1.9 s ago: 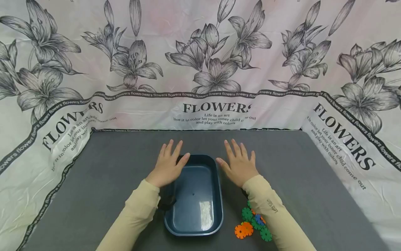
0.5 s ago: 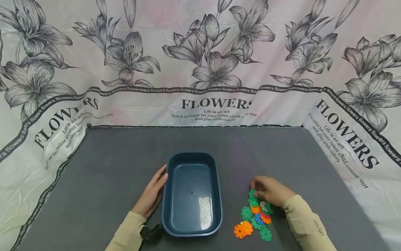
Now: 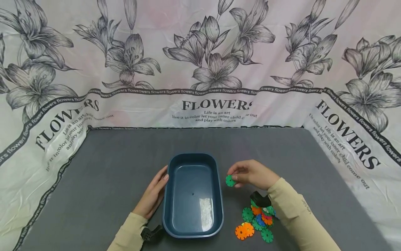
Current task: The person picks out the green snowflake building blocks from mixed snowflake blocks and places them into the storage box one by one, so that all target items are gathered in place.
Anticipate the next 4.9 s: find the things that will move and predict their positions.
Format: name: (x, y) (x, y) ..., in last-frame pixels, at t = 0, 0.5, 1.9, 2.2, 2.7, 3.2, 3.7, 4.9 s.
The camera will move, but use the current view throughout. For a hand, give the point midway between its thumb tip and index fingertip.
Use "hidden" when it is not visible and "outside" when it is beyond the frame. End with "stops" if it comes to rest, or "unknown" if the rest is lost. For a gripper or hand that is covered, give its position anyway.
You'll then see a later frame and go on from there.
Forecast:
green snowflake block: (231, 181) (192, 199) (178, 224) stops
green snowflake block: (270, 210) (270, 210) (270, 210) (270, 210) (270, 210) (270, 208) (272, 206) (180, 196)
right hand: (233, 176) (195, 193) (181, 215) (192, 197) (249, 194) (268, 206) (272, 205) (184, 190)

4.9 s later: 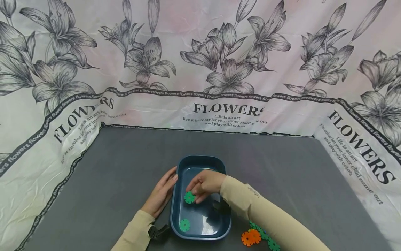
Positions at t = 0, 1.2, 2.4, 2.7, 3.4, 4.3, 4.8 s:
green snowflake block: (189, 197) (184, 213) stops
green snowflake block: (264, 210) (264, 210) (264, 209) (264, 209) (257, 197) (193, 192) (185, 200)
right hand: (193, 191) (191, 205) (264, 209) (264, 210) (258, 194) (197, 187) (190, 193)

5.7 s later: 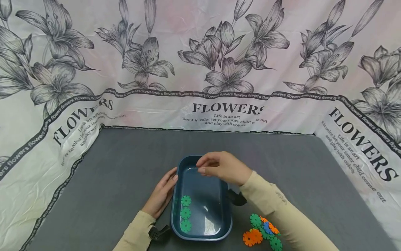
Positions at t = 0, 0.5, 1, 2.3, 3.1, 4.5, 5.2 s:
green snowflake block: hidden hidden (276, 218) (272, 214) (233, 191) (187, 192) (186, 189)
pink snowflake block: hidden hidden (277, 224) (262, 211) (264, 215) stops
right hand: (201, 171) (260, 209) (279, 223) (270, 212) (236, 187) (193, 187) (192, 180)

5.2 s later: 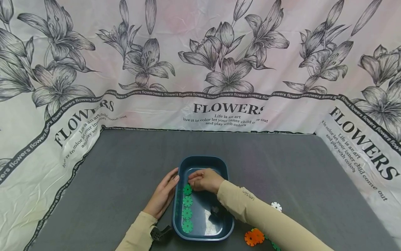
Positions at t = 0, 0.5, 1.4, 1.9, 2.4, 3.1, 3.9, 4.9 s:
green snowflake block: (258, 219) (258, 219) (258, 219) (257, 217) (258, 205) (235, 183) (195, 181) (188, 181)
right hand: (193, 181) (193, 181) (253, 203) (256, 219) (260, 203) (241, 180) (201, 176) (195, 177)

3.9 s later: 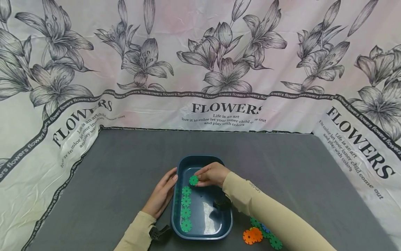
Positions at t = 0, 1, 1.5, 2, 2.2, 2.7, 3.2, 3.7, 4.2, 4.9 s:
green snowflake block: (255, 222) (255, 222) (255, 222) (255, 222) (255, 222) (255, 220) (257, 221) (252, 210) (224, 199) (197, 213)
right hand: (199, 175) (193, 177) (200, 173) (247, 208) (256, 219) (255, 220) (257, 219) (254, 205) (228, 194) (201, 206)

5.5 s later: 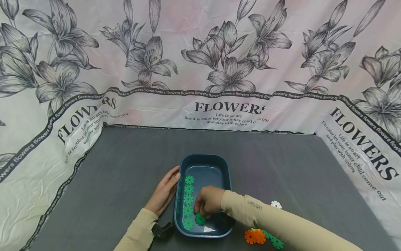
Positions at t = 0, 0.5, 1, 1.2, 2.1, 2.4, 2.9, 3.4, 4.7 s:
green snowflake block: (278, 243) (278, 243) (278, 243) (278, 243) (278, 239) (278, 240) (278, 242) (278, 242) (201, 192)
right hand: (204, 213) (203, 215) (202, 218) (202, 211) (275, 237) (275, 241) (275, 240) (279, 238) (204, 186)

